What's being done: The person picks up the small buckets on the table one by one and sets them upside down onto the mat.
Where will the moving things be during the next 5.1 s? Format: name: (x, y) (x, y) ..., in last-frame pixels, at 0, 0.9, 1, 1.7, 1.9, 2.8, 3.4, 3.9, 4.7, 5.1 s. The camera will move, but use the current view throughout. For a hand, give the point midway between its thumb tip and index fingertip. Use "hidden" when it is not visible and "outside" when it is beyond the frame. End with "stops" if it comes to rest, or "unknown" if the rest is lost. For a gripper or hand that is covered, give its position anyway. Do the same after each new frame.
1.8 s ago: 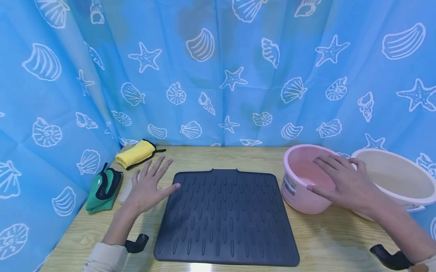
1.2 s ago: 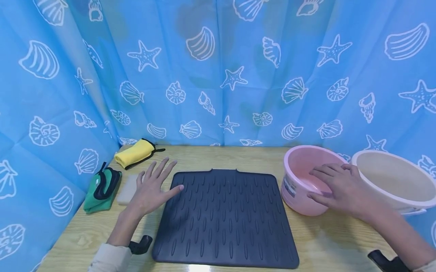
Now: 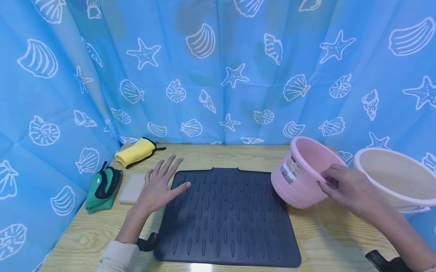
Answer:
small pink bucket: (305, 173) (290, 167) (288, 167) (271, 164) (267, 164) (251, 161) (242, 160) (236, 159) (229, 158) (224, 158)
right hand: (319, 182) (310, 173) (307, 172) (294, 168) (290, 167) (276, 164) (269, 162) (263, 161) (257, 160) (253, 162)

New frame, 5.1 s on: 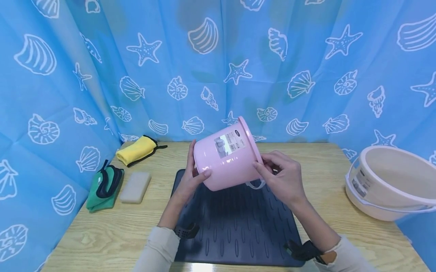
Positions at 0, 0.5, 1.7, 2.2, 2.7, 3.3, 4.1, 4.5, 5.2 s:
small pink bucket: (228, 156) (221, 157) (175, 165) (158, 162) (142, 163) (131, 165) (139, 167) (148, 165) (169, 169)
left hand: (207, 153) (199, 153) (156, 163) (139, 161) (124, 161) (114, 160) (126, 157) (135, 153) (163, 153)
right hand: (257, 161) (255, 165) (278, 201) (281, 212) (281, 223) (281, 232) (282, 239) stops

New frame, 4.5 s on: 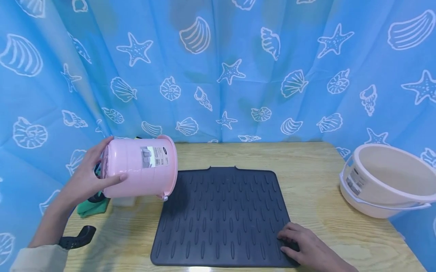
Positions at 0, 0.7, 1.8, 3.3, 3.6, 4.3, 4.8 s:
small pink bucket: (140, 168) (162, 171) (177, 173) (185, 174) (186, 174) stops
left hand: (126, 155) (155, 155) (182, 154) (197, 154) (199, 153) (205, 155) (208, 157)

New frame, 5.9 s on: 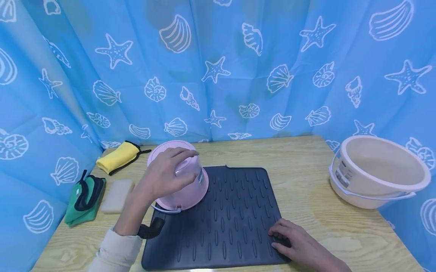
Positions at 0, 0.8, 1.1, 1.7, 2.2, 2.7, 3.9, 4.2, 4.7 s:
left hand: (202, 162) (228, 192) (233, 200) (239, 214) (240, 222) (239, 226) (239, 231) stops
right hand: (270, 236) (271, 236) (270, 236) (270, 235) (270, 236) (276, 227) (352, 170) (364, 175) (377, 182)

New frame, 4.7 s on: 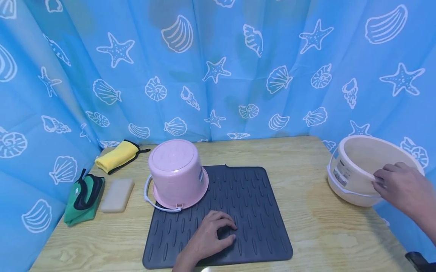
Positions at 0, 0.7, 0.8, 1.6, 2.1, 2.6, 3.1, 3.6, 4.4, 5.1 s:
cream bucket with white handle: (370, 171) (355, 163) (352, 162) (326, 160) (315, 161) (302, 160) (290, 161) (281, 161) (271, 161) (268, 161)
right hand: (373, 180) (353, 171) (355, 172) (331, 170) (322, 168) (312, 168) (301, 168) (293, 168) (285, 167) (282, 166)

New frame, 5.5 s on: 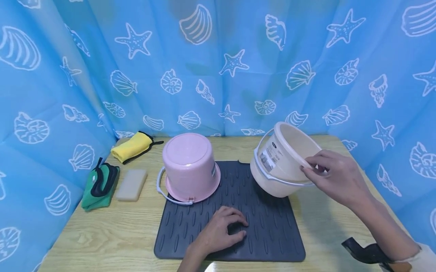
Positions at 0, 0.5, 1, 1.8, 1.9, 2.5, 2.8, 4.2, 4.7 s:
cream bucket with white handle: (285, 160) (282, 157) (278, 155) (277, 151) (276, 150) (269, 149) (266, 150) (260, 146) (261, 147)
left hand: (249, 226) (245, 191) (242, 170) (244, 151) (244, 149) (243, 145) (243, 144) (239, 138) (242, 138)
right hand: (303, 166) (304, 161) (304, 157) (306, 154) (306, 154) (299, 154) (296, 154) (297, 191) (291, 205)

